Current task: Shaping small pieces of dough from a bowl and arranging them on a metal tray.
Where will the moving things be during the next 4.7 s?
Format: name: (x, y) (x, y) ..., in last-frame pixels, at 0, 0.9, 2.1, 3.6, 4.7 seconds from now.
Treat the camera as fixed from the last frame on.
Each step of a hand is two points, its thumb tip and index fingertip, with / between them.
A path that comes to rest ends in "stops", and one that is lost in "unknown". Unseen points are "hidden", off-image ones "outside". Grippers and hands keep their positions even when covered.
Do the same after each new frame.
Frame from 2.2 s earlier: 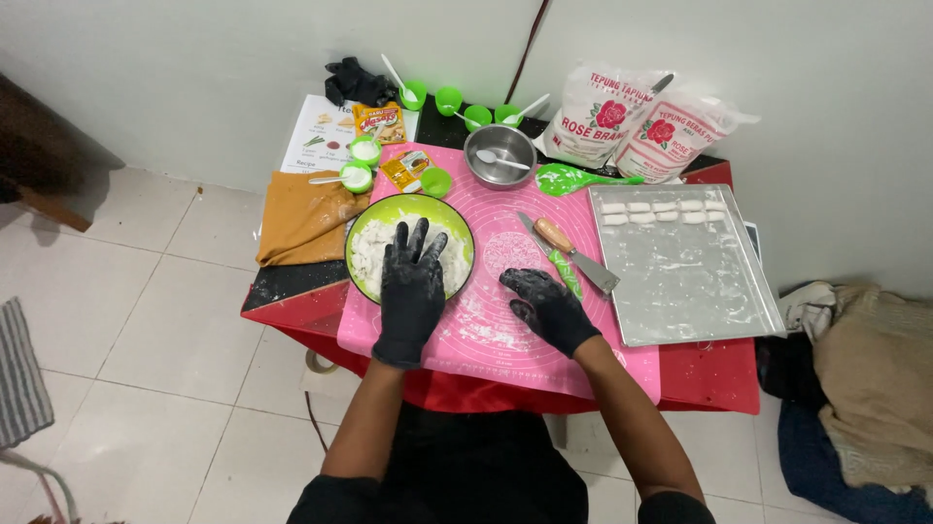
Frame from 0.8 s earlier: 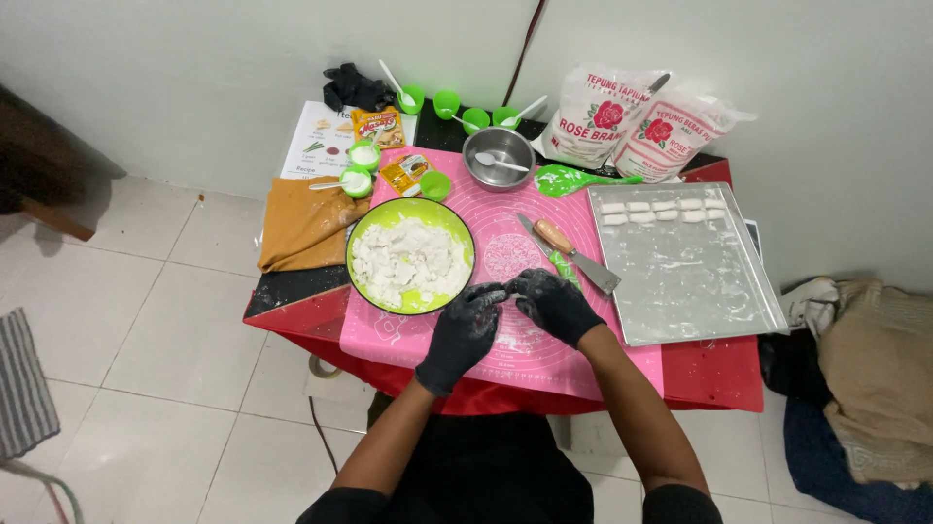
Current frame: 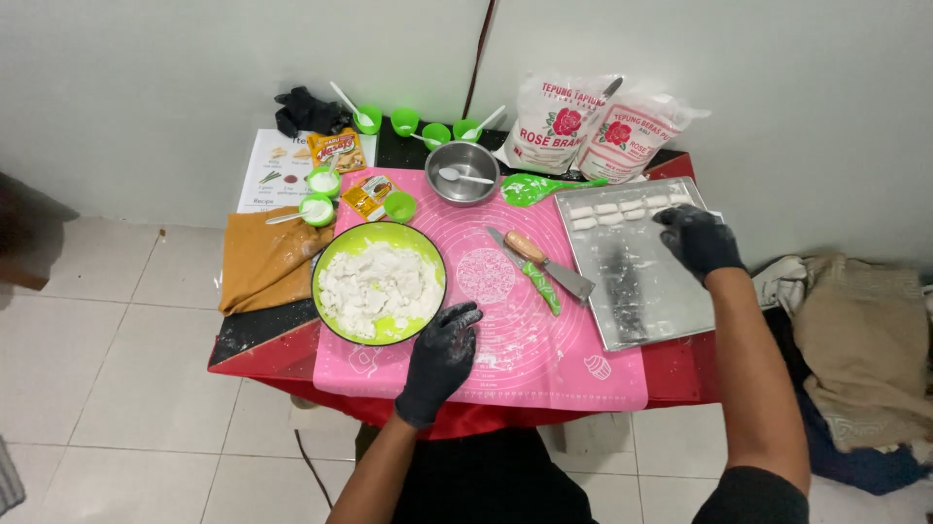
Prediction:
right hand: (658, 233)/(658, 216) (588, 241)/(582, 227) (578, 236)/(606, 215) (583, 251)/(581, 227) (583, 250)/(586, 222)

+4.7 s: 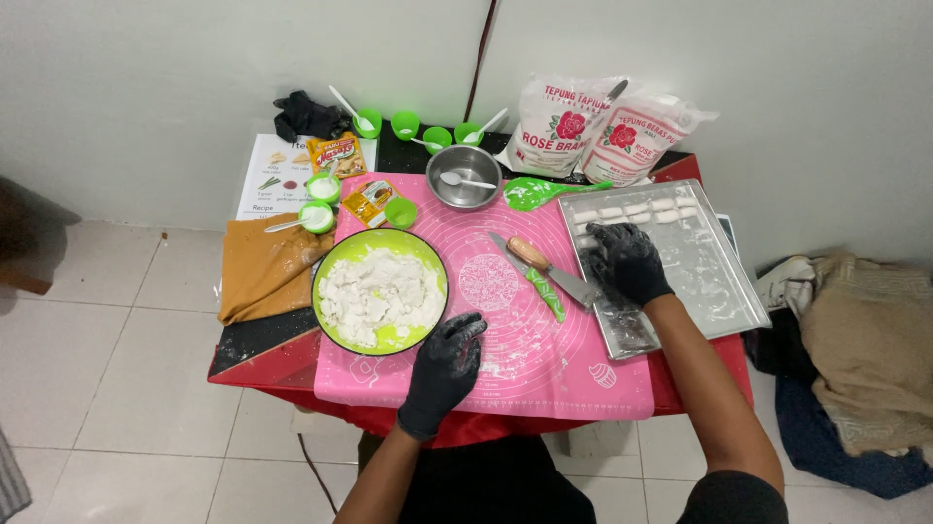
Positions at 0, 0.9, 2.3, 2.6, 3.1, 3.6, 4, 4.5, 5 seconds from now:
left hand: (477, 340)/(488, 325) (484, 341)/(486, 328) (369, 294)/(371, 264) (401, 303)/(407, 269) (410, 307)/(424, 284) (415, 303)/(421, 268) (413, 296)/(422, 267) stops
right hand: (586, 257)/(589, 230) (532, 346)/(524, 327) (510, 371)/(512, 335) (505, 371)/(509, 332) (508, 366)/(504, 331) (504, 368)/(500, 331) (448, 332)/(441, 306) (409, 347)/(409, 324) (407, 347)/(406, 321)

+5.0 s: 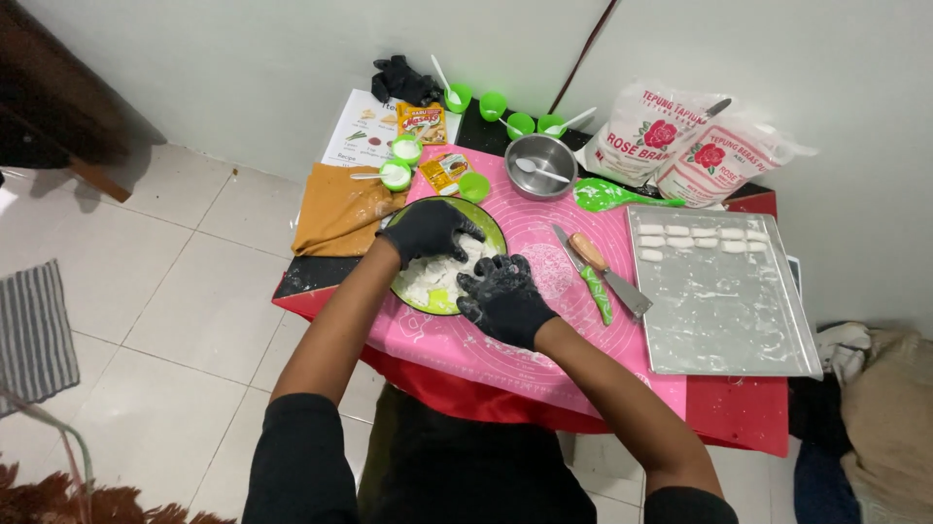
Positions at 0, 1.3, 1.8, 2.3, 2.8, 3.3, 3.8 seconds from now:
left hand: (471, 259)/(481, 237) (473, 256)/(481, 234) (475, 251)/(475, 231) (464, 260)/(465, 229) (447, 263)/(456, 222) (452, 258)/(456, 221) (451, 257)/(454, 222)
right hand: (461, 307)/(462, 284) (466, 300)/(471, 274) (470, 281)/(477, 231) (457, 285)/(472, 238) stops

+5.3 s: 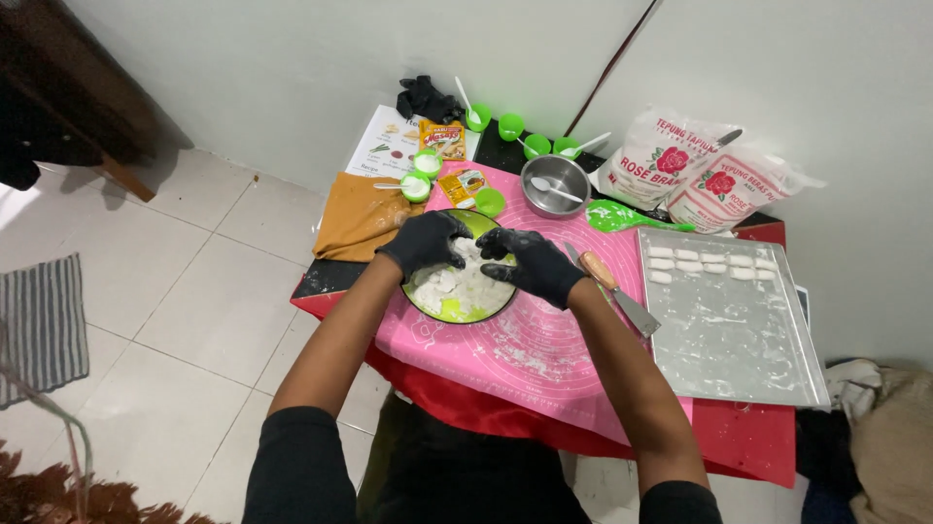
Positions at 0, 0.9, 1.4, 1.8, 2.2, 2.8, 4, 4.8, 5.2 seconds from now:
left hand: (465, 265)/(468, 237) (465, 263)/(467, 238) (464, 262)/(465, 236) (465, 261)/(466, 236) (463, 261)/(463, 236) (464, 261)/(465, 237) (493, 305)/(511, 270) (513, 342)/(522, 269) (507, 334)/(519, 274)
right hand: (479, 272)/(483, 252) (470, 308)/(480, 258) (476, 302)/(479, 258) (470, 303)/(478, 258) (476, 298)/(479, 261) (472, 287)/(472, 265) (533, 272)/(527, 237) (507, 320)/(523, 248) (492, 320)/(514, 244)

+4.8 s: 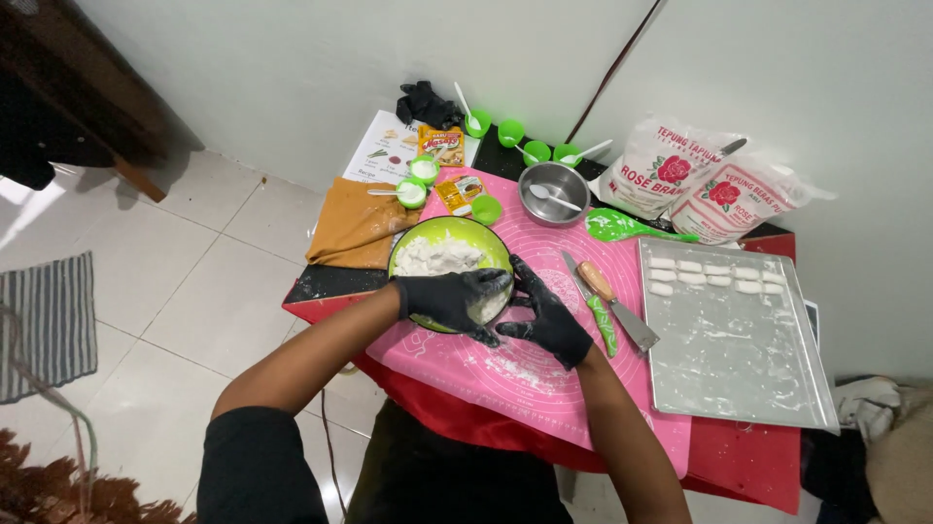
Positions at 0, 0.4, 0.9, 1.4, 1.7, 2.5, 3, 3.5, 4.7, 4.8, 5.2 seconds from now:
left hand: (497, 356)/(511, 279) (494, 346)/(510, 284) (499, 338)/(512, 278) (498, 331)/(511, 287) (501, 333)/(510, 297) (519, 329)/(519, 293) (506, 327)/(509, 308) (452, 309)/(507, 288) (489, 290)/(491, 284) (488, 291)/(492, 283) (487, 294)/(488, 290)
right hand: (495, 331)/(514, 257) (479, 331)/(504, 254) (480, 330)/(504, 260) (481, 331)/(505, 256) (478, 335)/(502, 261) (479, 332)/(503, 258) (480, 327)/(506, 253) (492, 328)/(507, 259) (489, 322)/(504, 282) stops

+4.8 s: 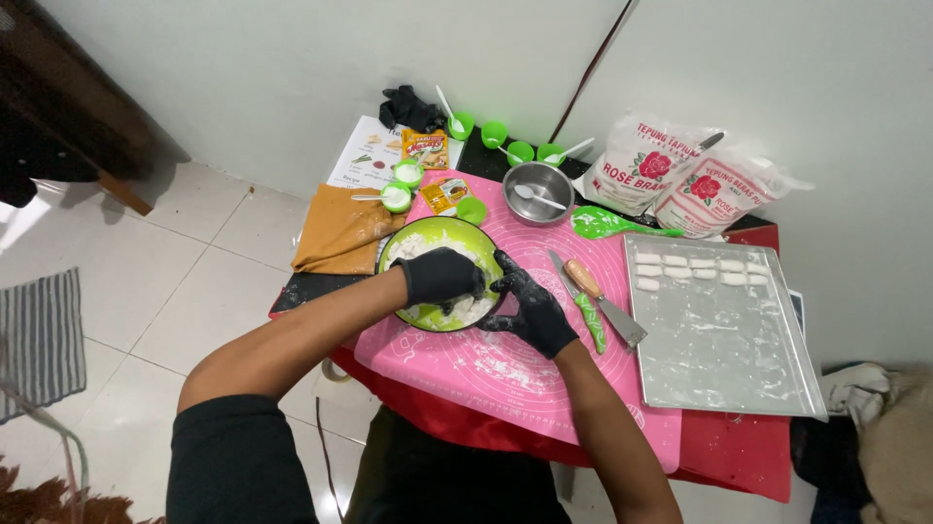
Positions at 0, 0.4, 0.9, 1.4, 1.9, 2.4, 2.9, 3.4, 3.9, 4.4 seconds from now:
small white dough lump: hidden hidden hidden (452, 256) (455, 260) (455, 263) (454, 266) (468, 270) (458, 267) (454, 247)
left hand: (478, 295)/(481, 287) (477, 298)/(477, 294) (459, 313)/(465, 292) (475, 240)/(469, 238) (473, 227)/(471, 244) (464, 223)/(459, 254) (472, 283)/(470, 259) (477, 287)/(478, 241) (476, 278)/(473, 274) (481, 256)/(482, 251)

